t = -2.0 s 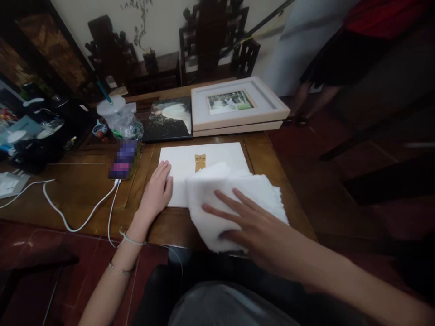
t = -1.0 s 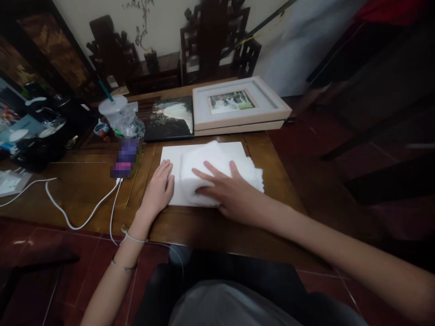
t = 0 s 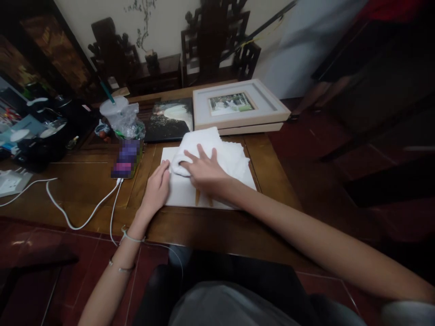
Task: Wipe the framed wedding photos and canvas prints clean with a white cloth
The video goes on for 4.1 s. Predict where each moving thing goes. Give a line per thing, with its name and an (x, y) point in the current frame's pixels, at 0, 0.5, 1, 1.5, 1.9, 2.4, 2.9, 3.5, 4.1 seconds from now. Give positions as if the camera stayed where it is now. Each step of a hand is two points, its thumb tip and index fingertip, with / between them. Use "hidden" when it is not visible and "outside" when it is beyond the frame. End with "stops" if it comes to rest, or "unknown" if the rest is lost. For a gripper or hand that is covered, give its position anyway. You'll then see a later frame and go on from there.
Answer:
white fluffy cloth: (209, 158) (207, 182) (189, 145) (250, 176) (245, 164) (258, 205) (228, 158) (221, 180) (199, 191)
left hand: (167, 170)/(171, 161) (168, 170)/(172, 161) (174, 175)/(176, 163) (173, 176)/(174, 163) (174, 176)/(175, 163) (174, 176)/(174, 163) (172, 174)/(173, 163) (172, 176)/(175, 163) (154, 164)/(161, 155)
right hand: (196, 175)/(180, 168) (210, 204)/(189, 202) (183, 158)/(169, 158) (251, 206)/(224, 199) (247, 190)/(221, 183) (265, 242)/(236, 236) (214, 176)/(195, 165) (236, 206)/(212, 207) (211, 215)/(191, 222)

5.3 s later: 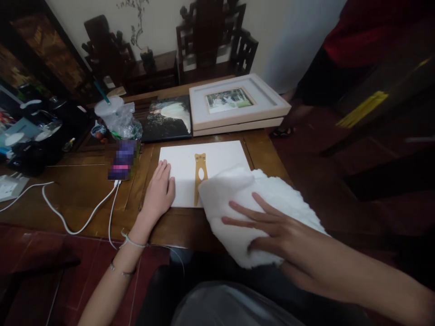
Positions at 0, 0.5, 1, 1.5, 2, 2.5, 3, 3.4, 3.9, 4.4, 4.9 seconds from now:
white fluffy cloth: (257, 216) (230, 157) (258, 167) (254, 173) (254, 175) (250, 184) stops
white wedding photo print with wooden stand: (203, 174) (203, 174) (203, 174) (203, 176) (203, 182) (137, 230) (121, 205) (161, 156) (138, 137) (141, 101) (150, 94)
dark wedding photo print: (167, 118) (167, 118) (167, 118) (167, 118) (167, 118) (167, 118) (167, 118) (167, 118) (167, 118) (167, 118) (160, 124)
left hand: (172, 178)/(173, 164) (172, 178)/(172, 165) (172, 178)/(172, 165) (171, 178)/(161, 162) (161, 183)/(162, 178) (102, 221)/(97, 213) (87, 230)/(95, 197) (135, 212)/(140, 197) (127, 165)/(127, 155) (153, 140)/(153, 140) (149, 134)/(150, 134)
right hand: (281, 254)/(241, 254) (220, 183)/(198, 173) (253, 180)/(263, 173) (262, 196)/(238, 202) (263, 204)/(249, 214) (237, 260)/(239, 244) (193, 218)/(164, 202) (188, 144)/(184, 137) (167, 163)/(159, 133) (176, 117)/(148, 100) (182, 109)/(159, 95)

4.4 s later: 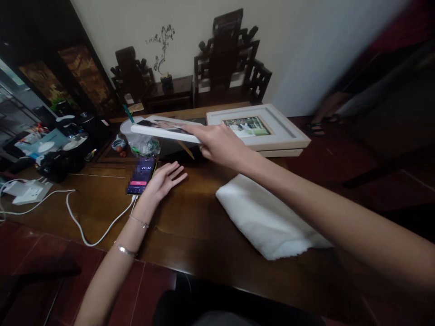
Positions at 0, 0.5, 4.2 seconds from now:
white wedding photo print with wooden stand: (173, 129) (181, 123) (186, 141)
dark wedding photo print: (182, 143) (181, 144) (177, 218)
left hand: (176, 161)/(175, 161) (170, 153)/(170, 152) (165, 258)/(159, 237)
right hand: (202, 144)/(178, 127) (209, 138)/(188, 124) (256, 194)/(246, 193)

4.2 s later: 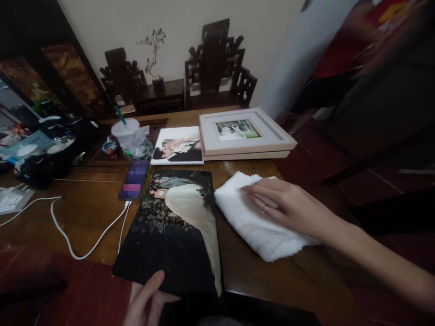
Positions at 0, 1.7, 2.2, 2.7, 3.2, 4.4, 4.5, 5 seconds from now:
white fluffy cloth: (264, 216) (309, 237) (272, 185) (274, 195) (275, 196) (281, 196) (281, 195) (271, 177)
dark wedding photo print: (174, 225) (178, 212) (182, 233) (224, 237) (219, 205) (217, 204) (217, 203) (222, 203)
left hand: (161, 268)/(155, 245) (171, 249)/(157, 228) (160, 274)/(155, 260) (169, 231)/(167, 229) (184, 201)/(173, 195) (182, 198)/(166, 189) (182, 198)/(166, 189) (184, 196)/(173, 179)
right hand: (251, 196)/(241, 196) (328, 260)/(298, 247) (282, 203)/(250, 194) (287, 215)/(270, 222) (280, 222)/(249, 213) (283, 219)/(251, 209) (283, 218)/(252, 208) (281, 193)/(249, 188)

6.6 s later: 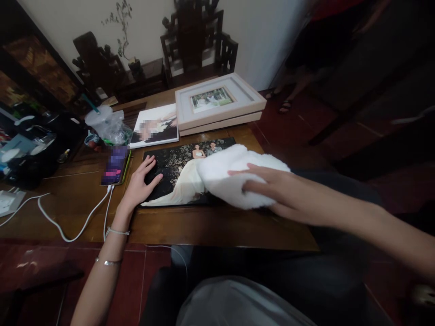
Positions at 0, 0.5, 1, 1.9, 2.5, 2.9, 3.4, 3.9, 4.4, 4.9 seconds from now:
white fluffy cloth: (242, 177) (236, 157) (229, 159) (227, 164) (245, 205) (222, 145) (247, 212) (219, 139) (234, 203) (210, 148)
right hand: (268, 197)/(235, 195) (250, 179)/(224, 178) (248, 179)/(221, 179) (243, 183)/(217, 182) (257, 232)/(229, 235) (232, 160)/(213, 161) (267, 242)/(235, 245) (225, 156)/(205, 156) (250, 236)/(213, 233) (211, 171)/(189, 168)

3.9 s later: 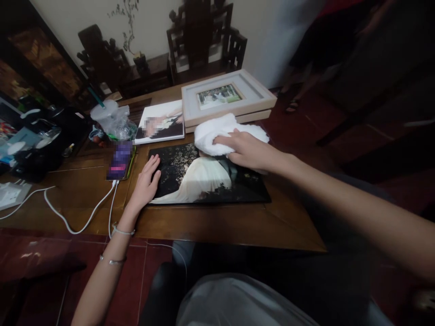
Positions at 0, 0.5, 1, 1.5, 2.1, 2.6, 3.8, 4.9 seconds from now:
white fluffy cloth: (228, 136) (241, 201) (218, 145) (223, 186) (223, 184) (210, 141) (200, 182) (197, 192)
right hand: (233, 154)/(212, 153) (256, 234)/(219, 230) (218, 168)/(195, 165) (246, 208)/(212, 209) (223, 212)/(199, 207) (206, 159)/(189, 155) (195, 213)/(173, 205) (199, 217)/(180, 216)

